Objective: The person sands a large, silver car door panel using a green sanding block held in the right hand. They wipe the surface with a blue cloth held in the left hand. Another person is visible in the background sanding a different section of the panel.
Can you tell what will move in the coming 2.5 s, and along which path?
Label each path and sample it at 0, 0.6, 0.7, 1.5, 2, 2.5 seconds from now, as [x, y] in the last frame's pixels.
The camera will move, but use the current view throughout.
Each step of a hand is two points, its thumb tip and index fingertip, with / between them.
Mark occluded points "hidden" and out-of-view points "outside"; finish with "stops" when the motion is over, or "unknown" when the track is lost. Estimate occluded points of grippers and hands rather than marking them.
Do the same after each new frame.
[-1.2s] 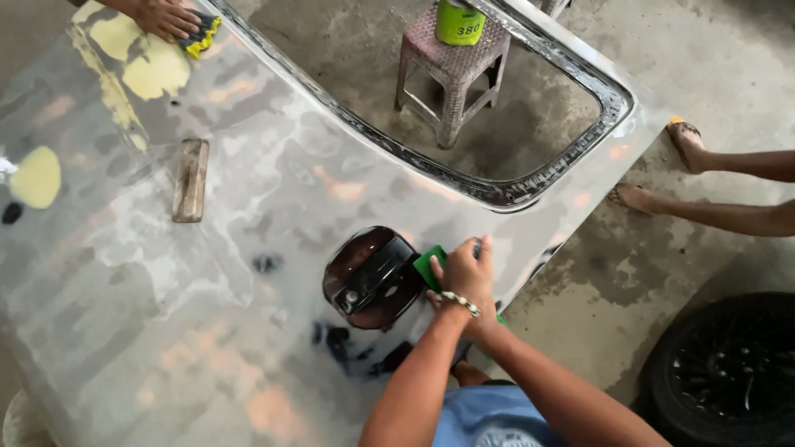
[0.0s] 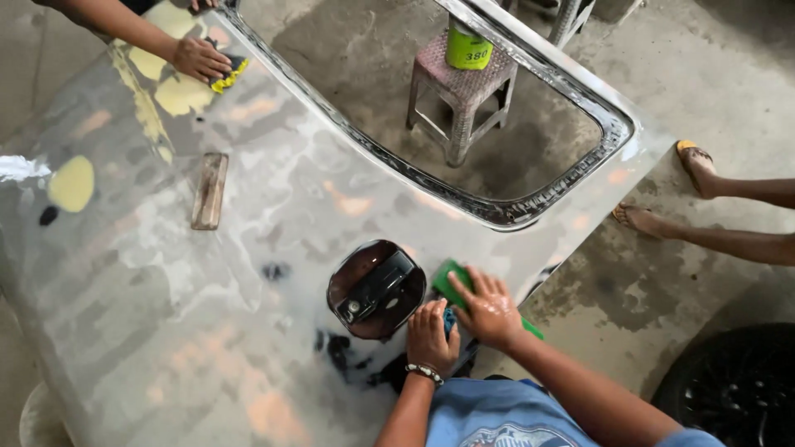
green sanding block: [482, 299] [544, 267] [521, 291] [503, 301] [383, 365] [356, 402]
blue cloth: [447, 320] [449, 327] [449, 324] [441, 343] [366, 408] [320, 430]
left hand: [456, 324]/[443, 300] [456, 329]/[445, 304] [456, 330]/[446, 304] [446, 347]/[442, 328] [358, 388]/[358, 383] [319, 420]/[319, 411]
right hand: [459, 294]/[459, 261] [521, 248]/[544, 221] [496, 277]/[511, 244] [476, 288]/[488, 255] [365, 369]/[358, 336] [343, 418]/[321, 389]

